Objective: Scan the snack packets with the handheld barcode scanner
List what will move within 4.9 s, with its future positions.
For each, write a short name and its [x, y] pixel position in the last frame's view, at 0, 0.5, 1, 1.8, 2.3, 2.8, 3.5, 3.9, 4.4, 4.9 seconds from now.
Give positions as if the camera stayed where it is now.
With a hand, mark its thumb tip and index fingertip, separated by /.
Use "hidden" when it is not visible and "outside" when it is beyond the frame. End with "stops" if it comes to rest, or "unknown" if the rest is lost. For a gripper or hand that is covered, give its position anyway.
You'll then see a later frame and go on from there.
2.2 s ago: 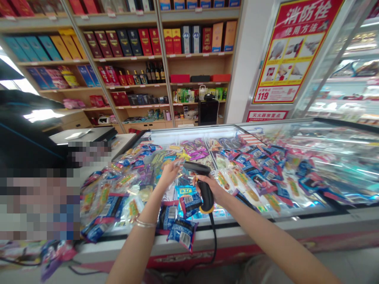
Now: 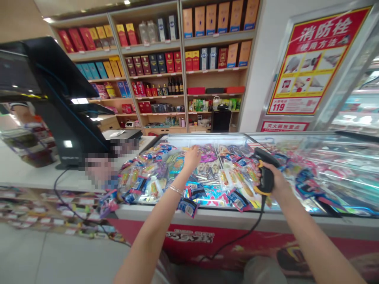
black and yellow handheld barcode scanner: [266, 170] [198, 169] [199, 172] [192, 173] [191, 172] [192, 172] [202, 156] [256, 157] [303, 185] [300, 189]
clear packet with yellow snack: hidden [142, 161] [145, 161] [167, 152] [170, 154] [170, 153] [170, 150] [198, 149] [232, 172] [231, 170]
left hand: [199, 152]/[200, 148] [155, 162]/[154, 161] [151, 165]/[153, 165] [169, 149]/[166, 145] [173, 151]/[170, 145] [172, 151]/[170, 145] [173, 147]/[171, 141] [202, 150]/[200, 141] [232, 176]/[234, 168] [233, 177]/[232, 168]
right hand: [260, 164]/[260, 166] [193, 164]/[194, 166] [194, 166]/[194, 169] [191, 171]/[188, 170] [191, 171]/[188, 171] [191, 172]/[188, 171] [204, 151]/[198, 153] [261, 153]/[251, 153] [308, 184]/[296, 179] [298, 185]/[294, 180]

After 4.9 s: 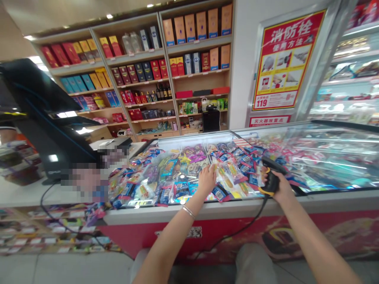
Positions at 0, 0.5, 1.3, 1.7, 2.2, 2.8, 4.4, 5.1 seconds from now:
black and yellow handheld barcode scanner: [272, 176] [269, 175] [186, 163] [182, 169] [180, 168] [180, 170] hidden [267, 175]
blue and pink snack packet: hidden hidden [165, 157] [164, 159] [164, 160] [165, 160] [220, 166] hidden
left hand: [215, 173]/[215, 165] [204, 166]/[204, 162] [164, 156]/[167, 158] [164, 158]/[163, 155] [166, 164]/[159, 149] [166, 165]/[165, 151] [228, 172]/[223, 161] [213, 164]/[208, 155]
right hand: [270, 173]/[267, 169] [263, 171]/[262, 168] [182, 159]/[181, 161] [180, 163]/[177, 167] [178, 164]/[177, 169] [178, 165]/[177, 170] unknown

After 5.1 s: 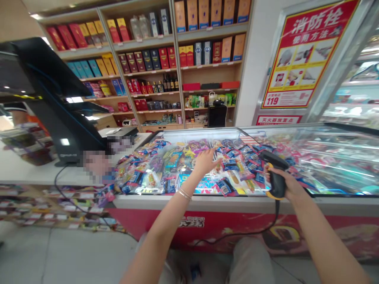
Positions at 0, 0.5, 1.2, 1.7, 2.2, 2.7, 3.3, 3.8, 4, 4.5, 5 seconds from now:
black and yellow handheld barcode scanner: [276, 174] [198, 173] [188, 169] [190, 164] [188, 166] [188, 167] [199, 156] [271, 165] [284, 172] [281, 175] [281, 174]
clear packet with yellow snack: hidden [147, 166] [160, 158] [167, 154] [167, 152] [167, 152] [169, 152] [202, 156] [215, 158] [221, 161] hidden
left hand: [222, 159]/[216, 149] [153, 176]/[150, 167] unknown
right hand: [267, 170]/[268, 166] [190, 171]/[191, 169] [184, 166]/[184, 170] [185, 163]/[185, 164] [183, 165]/[183, 167] [184, 165]/[183, 167] [196, 150]/[193, 155] [270, 160]/[261, 159] [283, 168]/[275, 165] [275, 169]/[272, 165] [275, 168]/[271, 166]

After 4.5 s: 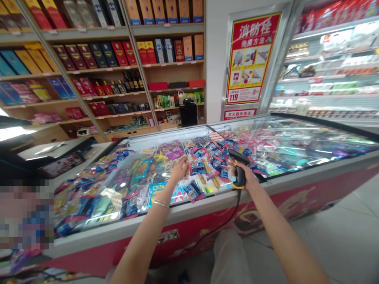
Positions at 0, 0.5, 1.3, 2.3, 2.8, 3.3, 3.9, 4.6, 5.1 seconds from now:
black and yellow handheld barcode scanner: [240, 168] [238, 168] [149, 178] [144, 184] [137, 187] [137, 187] [160, 174] [236, 176] [236, 176]
clear snack packet with blue end: hidden hidden [87, 194] [107, 183] [108, 182] [109, 181] [102, 173] [190, 169] hidden
left hand: [187, 162]/[187, 156] [178, 157]/[180, 153] [94, 190]/[90, 191] [111, 179]/[113, 180] [112, 179]/[112, 184] [112, 179]/[111, 185] [109, 171]/[112, 169] [197, 168]/[194, 160] [195, 169]/[193, 161]
right hand: [234, 163]/[232, 160] [233, 164]/[230, 162] [145, 172]/[142, 176] [141, 178]/[138, 186] [137, 185]/[132, 185] [137, 185]/[131, 185] [162, 171]/[154, 169] [234, 170]/[234, 166] [231, 170]/[232, 167]

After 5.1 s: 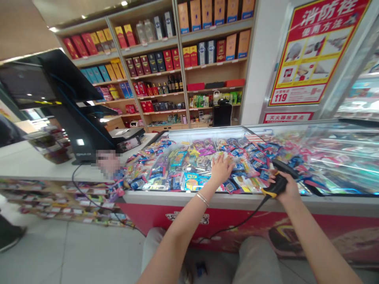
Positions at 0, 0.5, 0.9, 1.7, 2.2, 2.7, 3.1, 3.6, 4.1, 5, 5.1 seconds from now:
black and yellow handheld barcode scanner: [280, 178] [226, 165] [190, 172] [191, 174] [191, 174] [211, 170] [270, 168] [277, 174] [278, 174] [225, 165] [206, 160]
clear snack packet with blue end: hidden [151, 167] [152, 167] [167, 158] [167, 156] [165, 154] [209, 150] [225, 163] hidden hidden hidden
blue and pink snack packet: hidden hidden hidden hidden hidden hidden hidden hidden hidden [170, 174] [171, 166]
left hand: [233, 164]/[230, 156] [159, 165]/[152, 161] [164, 168]/[155, 164] [168, 164]/[168, 156] [168, 164]/[167, 155] [167, 159]/[162, 150] [212, 155]/[210, 143] [233, 167]/[231, 159] [232, 167]/[231, 159] [173, 182]/[172, 173] unknown
right hand: [275, 172]/[276, 169] [224, 162]/[223, 160] [187, 168]/[185, 170] [188, 169]/[187, 174] [188, 170]/[187, 176] [209, 164]/[207, 166] [269, 162]/[267, 163] [276, 167]/[274, 167] [273, 168]/[272, 166] [221, 158]/[220, 161] [202, 154]/[202, 158]

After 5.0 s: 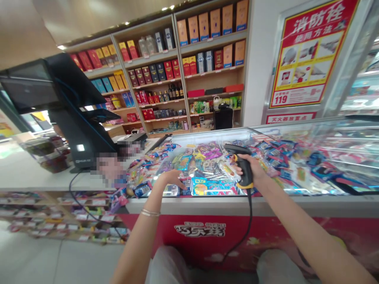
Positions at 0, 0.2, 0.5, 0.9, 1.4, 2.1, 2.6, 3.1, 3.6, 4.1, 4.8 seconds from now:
black and yellow handheld barcode scanner: [243, 163] [220, 159] [208, 163] [209, 164] [209, 164] [209, 164] [214, 154] [312, 166] [311, 172] [282, 150] [193, 169]
blue and pink snack packet: [178, 178] [180, 169] [182, 154] [183, 155] [183, 154] [184, 156] [184, 153] [235, 145] [242, 157] hidden hidden
right hand: [238, 156]/[237, 159] [215, 153]/[215, 157] [205, 156]/[204, 158] [204, 157]/[204, 160] [205, 157]/[204, 160] [205, 157]/[205, 161] [211, 147]/[211, 149] [313, 159]/[309, 159] [307, 163]/[308, 163] [283, 144]/[277, 144] [188, 163]/[187, 169]

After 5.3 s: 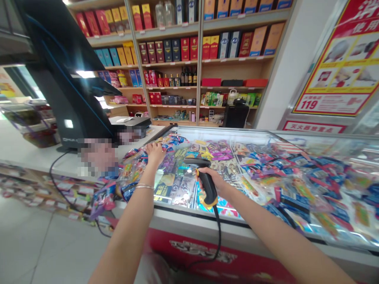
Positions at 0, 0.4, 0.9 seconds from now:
black and yellow handheld barcode scanner: [205, 179] [211, 170] [210, 170]
blue and pink snack packet: [160, 147] [182, 150] [182, 150]
left hand: [166, 149]/[161, 145] [178, 156]/[188, 147] [178, 155]/[188, 146]
right hand: [199, 169]/[199, 178] [204, 163]/[203, 169] [204, 163]/[203, 171]

